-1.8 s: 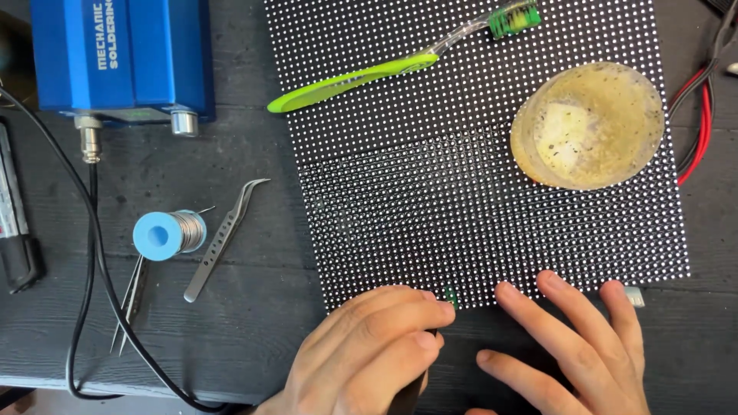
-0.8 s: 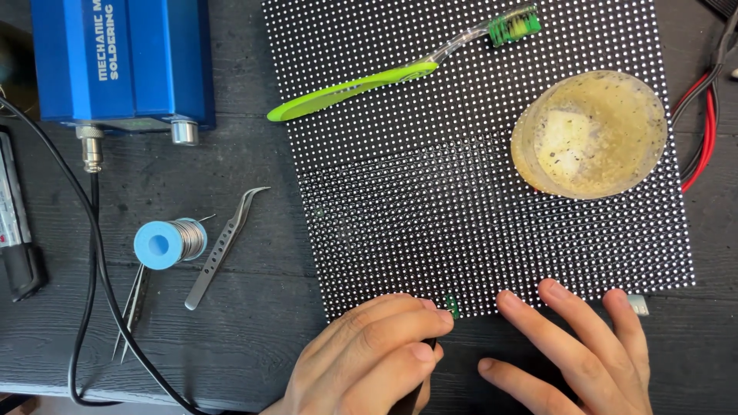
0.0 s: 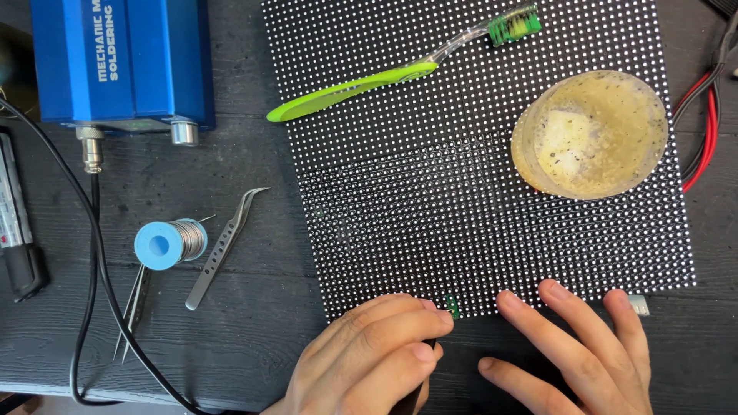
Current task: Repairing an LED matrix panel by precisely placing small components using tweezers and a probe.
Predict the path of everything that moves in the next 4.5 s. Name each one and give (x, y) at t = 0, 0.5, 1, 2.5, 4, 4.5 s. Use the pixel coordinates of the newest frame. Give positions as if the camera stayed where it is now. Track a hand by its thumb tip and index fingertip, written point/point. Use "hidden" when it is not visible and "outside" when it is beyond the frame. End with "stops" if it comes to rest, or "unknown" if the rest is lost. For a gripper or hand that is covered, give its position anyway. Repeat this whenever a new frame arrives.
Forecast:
black tweezers: (412, 392) (412, 391) (394, 411) outside outside outside
left hand: (426, 354)/(423, 354) (427, 349)/(424, 352) (419, 378)/(415, 362) outside (424, 412)/(426, 397) (424, 402)/(425, 392)
right hand: (512, 366)/(479, 355) (505, 382)/(479, 354) outside/(480, 367) outside outside outside

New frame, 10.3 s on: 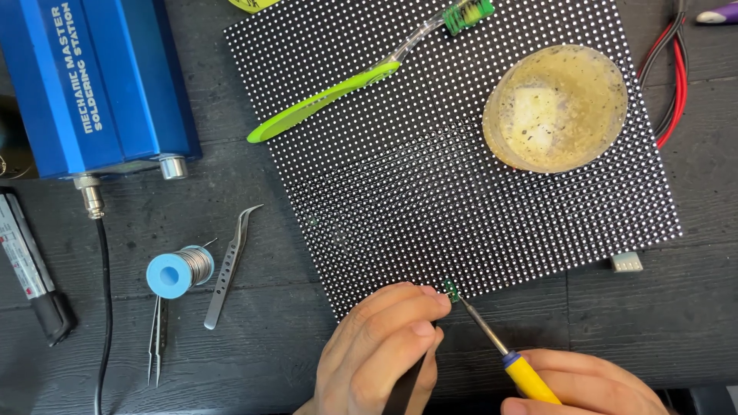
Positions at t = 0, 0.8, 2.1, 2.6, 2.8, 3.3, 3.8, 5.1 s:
left hand: (428, 335)/(424, 334) (424, 339)/(430, 333) (426, 348)/(432, 330) (427, 348)/(431, 332) (427, 351)/(433, 333) (423, 337)/(424, 330) (420, 333)/(421, 328) (426, 330)/(427, 328)
right hand: outside/(508, 403) outside/(506, 400) outside/(505, 401) outside/(505, 399) outside/(506, 401) outside/(516, 408) outside/(516, 400) outside/(525, 384)

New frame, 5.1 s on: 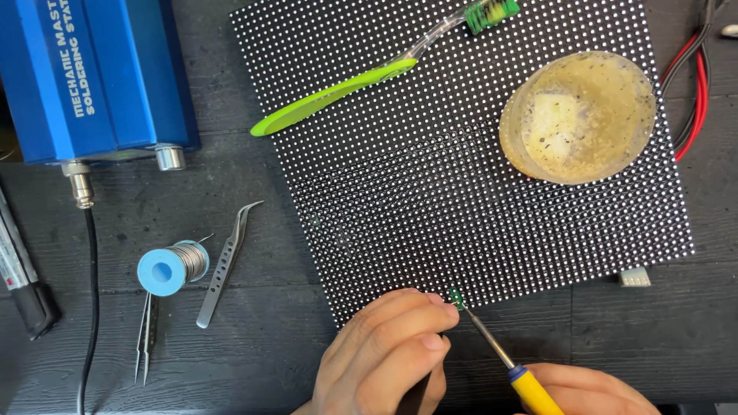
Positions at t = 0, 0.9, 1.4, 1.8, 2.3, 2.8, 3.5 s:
right hand: outside/(521, 393) outside/(514, 397) outside/(511, 396) outside/(505, 407) outside/(512, 391) outside/(513, 399) outside/(507, 406)

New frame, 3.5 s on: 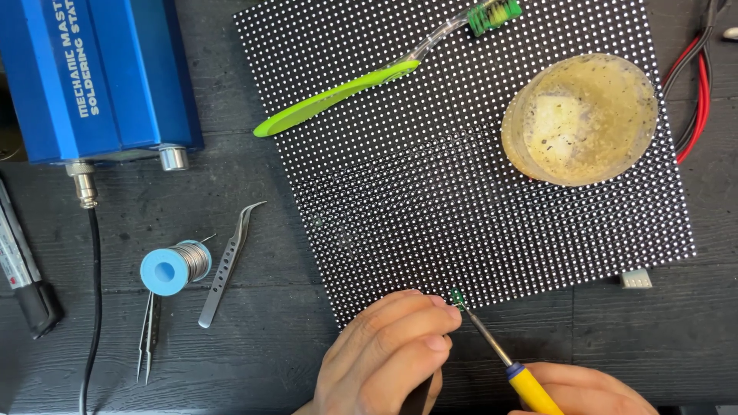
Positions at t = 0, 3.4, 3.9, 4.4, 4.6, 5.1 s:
black tweezers: (422, 388) (408, 388) (392, 408) outside outside outside
soldering iron with yellow and blue handle: (534, 393) hidden (581, 394) outside outside hidden
left hand: (437, 350)/(437, 346) (424, 356)/(419, 344) (417, 371)/(409, 359) outside outside unknown

